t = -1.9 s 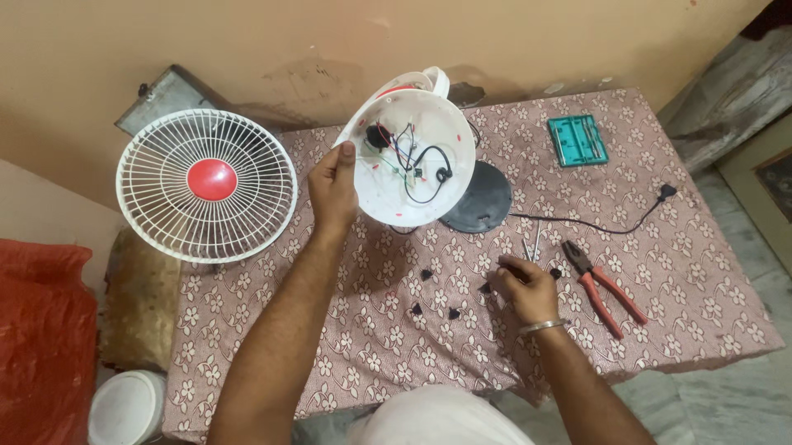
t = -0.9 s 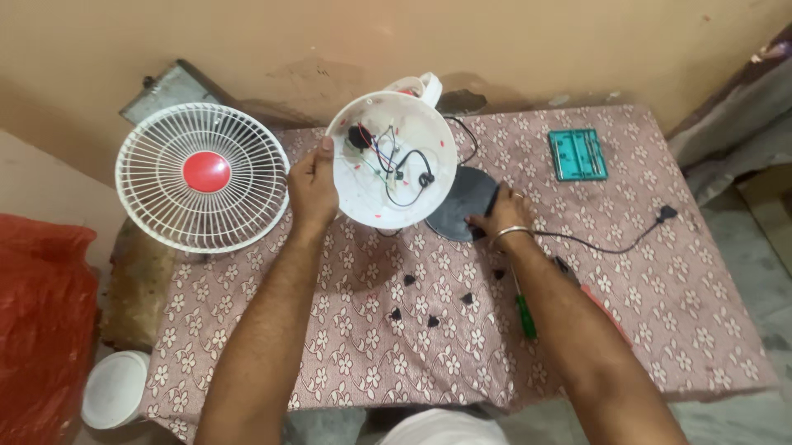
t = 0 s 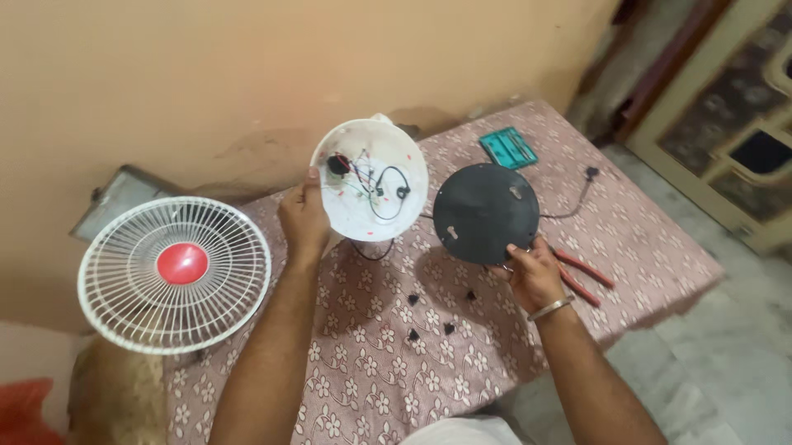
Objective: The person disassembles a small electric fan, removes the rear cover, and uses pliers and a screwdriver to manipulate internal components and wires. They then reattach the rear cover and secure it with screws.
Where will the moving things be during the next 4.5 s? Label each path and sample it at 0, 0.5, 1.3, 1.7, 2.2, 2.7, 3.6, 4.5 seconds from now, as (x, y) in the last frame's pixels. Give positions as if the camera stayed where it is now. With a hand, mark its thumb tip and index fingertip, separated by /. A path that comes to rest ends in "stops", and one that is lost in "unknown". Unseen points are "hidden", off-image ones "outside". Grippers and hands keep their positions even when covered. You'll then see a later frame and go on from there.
white table fan with red blades: (369, 180) (367, 178) (362, 186) (370, 179) (379, 182) (337, 172) (343, 182) (344, 181)
black round base cover: (486, 214) (633, 239) (696, 239) (727, 236) (563, 208) (397, 187) (382, 198) (379, 190)
left hand: (312, 169)/(325, 191) (310, 169)/(323, 187) (305, 178)/(316, 192) (312, 174)/(325, 197) (320, 174)/(337, 189) (304, 181)/(310, 176) (304, 191)/(326, 175) (360, 201)/(323, 173)
right hand: (512, 246)/(518, 224) (626, 278)/(624, 252) (654, 232)/(697, 215) (684, 261)/(723, 243) (603, 233)/(610, 218) (445, 177)/(445, 163) (420, 164)/(415, 149) (419, 163)/(424, 148)

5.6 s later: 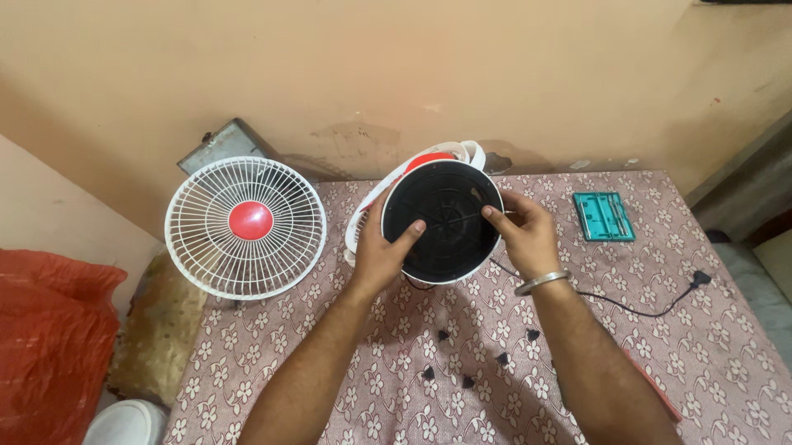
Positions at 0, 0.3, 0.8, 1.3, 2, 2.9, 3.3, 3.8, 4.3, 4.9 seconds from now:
white table fan with red blades: (418, 198) (419, 196) (421, 198) (419, 195) (426, 196) (437, 207) (439, 207) (416, 200) (414, 201) (406, 199)
black round base cover: (442, 221) (441, 221) (445, 225) (446, 222) (440, 225) (430, 223) (435, 225) (434, 233) stops
small black rubber foot with screw: (533, 334) (533, 334) hidden hidden hidden hidden (536, 334) (487, 232) (449, 186) (444, 189)
left hand: (421, 225)/(398, 183) (421, 221)/(397, 186) (413, 225)/(398, 187) (395, 215)/(396, 191) (425, 224)/(394, 195) (414, 219)/(395, 201) (418, 220)/(398, 198) (416, 227)/(390, 200) (419, 231)/(400, 208) (419, 233)/(400, 206)
right hand: (487, 211)/(493, 193) (487, 209)/(492, 195) (470, 224)/(495, 190) (470, 223)/(496, 189) (463, 227)/(491, 194) (538, 322)/(533, 310) (535, 340)/(538, 332) (497, 236)/(491, 222) (453, 193)/(448, 178) (447, 191)/(443, 178)

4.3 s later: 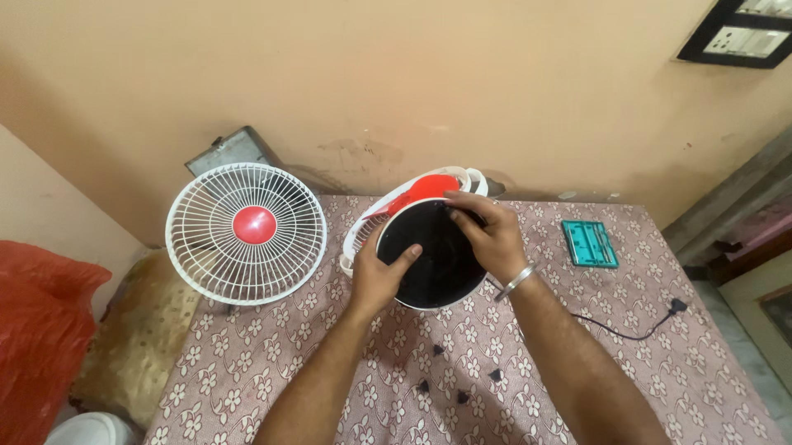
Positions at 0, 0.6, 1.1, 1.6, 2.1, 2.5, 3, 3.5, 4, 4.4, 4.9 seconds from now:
white table fan with red blades: (415, 220) (408, 217) (405, 217) (407, 215) (406, 219) (411, 214) (408, 211) (431, 224) (429, 224) (426, 222) (417, 224)
black round base cover: (432, 253) (432, 254) (433, 254) (437, 256) (436, 255) (442, 254) (443, 258) (451, 259) stops
green-handled screwdriver: (527, 354) (527, 354) (527, 354) (527, 354) (527, 354) (527, 354) (527, 354) (527, 354) (556, 337) (551, 261) (513, 253)
left hand: (419, 249)/(400, 226) (419, 251)/(401, 224) (421, 250)/(402, 223) (423, 252)/(403, 222) (423, 252)/(402, 221) (444, 245)/(415, 195) (448, 216)/(449, 198) (455, 222)/(451, 206) stops
right hand: (453, 214)/(449, 200) (449, 212)/(446, 199) (451, 212)/(447, 201) (451, 208)/(447, 197) (447, 210)/(447, 201) (452, 209)/(455, 199) (454, 208)/(459, 197) (555, 313)/(562, 304) (547, 368)/(556, 356) (523, 279)/(528, 261) (510, 272)/(514, 254)

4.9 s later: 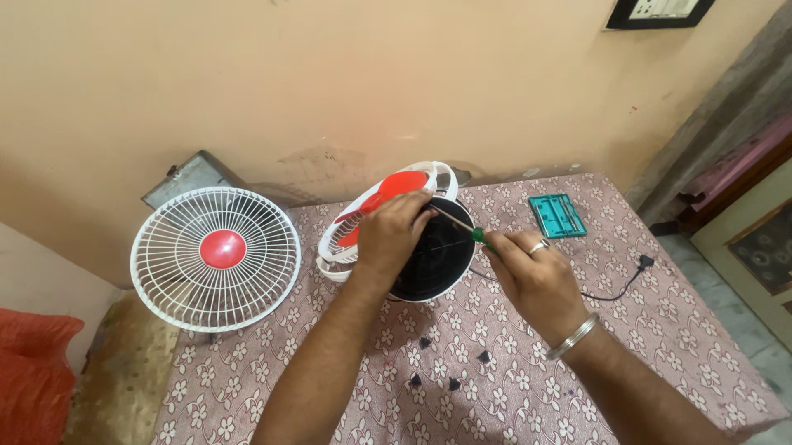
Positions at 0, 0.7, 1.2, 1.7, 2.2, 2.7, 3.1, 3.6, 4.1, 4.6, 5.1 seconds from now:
white table fan with red blades: (391, 220) (391, 222) (389, 222) (389, 223) (390, 226) (396, 231) stops
black round base cover: (428, 250) (429, 250) (427, 250) (430, 252) (443, 270) (459, 293) stops
green-handled screwdriver: (476, 234) (468, 220) (465, 217) (468, 225) (487, 283) (500, 342) (494, 349) (497, 344) (498, 348) (499, 345) (503, 343)
left hand: (434, 212)/(427, 194) (437, 213)/(430, 195) (437, 219)/(429, 191) (440, 232)/(425, 185) (440, 268)/(438, 226) (451, 308)/(454, 277) (452, 312)/(457, 278) (449, 312)/(456, 279) (454, 311)/(457, 277) stops
right hand: (487, 253)/(488, 235) (482, 234)/(479, 219) (473, 231)/(489, 222) (495, 241)/(491, 230) (490, 299)/(492, 285) (503, 358)/(507, 342) (493, 360)/(492, 346) (500, 345)/(493, 355) (489, 363)/(503, 352) (497, 358)/(508, 355) (507, 349)/(508, 348)

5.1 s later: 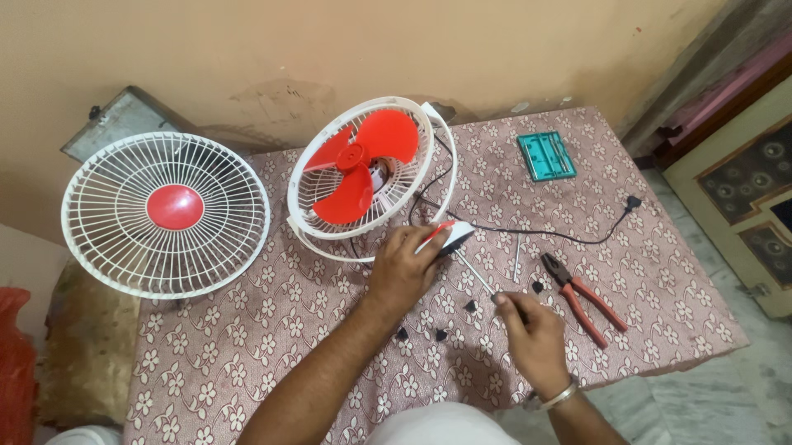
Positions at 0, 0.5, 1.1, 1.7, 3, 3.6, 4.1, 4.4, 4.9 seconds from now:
black round base cover: (452, 245) (455, 245) (454, 244) (453, 245) (449, 242) (452, 241) (442, 247) (439, 253) (434, 247)
green-handled screwdriver: (494, 295) (490, 302) (493, 295) (494, 295) (488, 293) (489, 297) (475, 295) (484, 306) (511, 311)
left hand: (444, 264)/(447, 231) (446, 262)/(449, 231) (445, 261)/(448, 230) (442, 263)/(446, 230) (440, 261)/(444, 230) (439, 259)/(450, 224) (439, 260)/(446, 225) (440, 264)/(445, 227) (440, 261)/(431, 221)
right hand: (497, 300)/(497, 298) (485, 312)/(500, 298) (497, 299)/(496, 295) (491, 306)/(501, 297) (481, 301)/(490, 296) (486, 295)/(486, 292) (474, 295)/(470, 296) (482, 308)/(476, 303) (521, 311)/(509, 318)

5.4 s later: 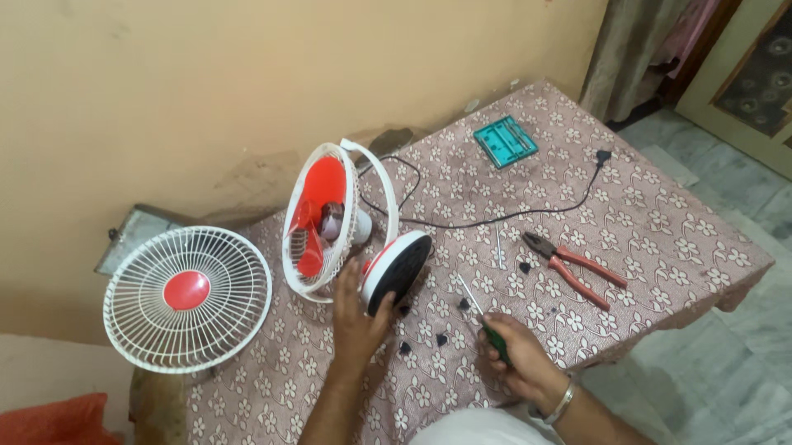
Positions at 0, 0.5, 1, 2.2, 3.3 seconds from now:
green-handled screwdriver: (486, 325) (503, 297) (466, 308) (483, 291) (481, 288)
left hand: (392, 295)/(357, 259) (393, 354)/(382, 337) (402, 362)/(395, 346) (387, 356)/(389, 340) (385, 352)/(388, 337)
right hand: (489, 319)/(483, 324) (489, 306)/(490, 305) (464, 317)/(459, 306) (477, 299)/(470, 292) (476, 295)/(471, 288)

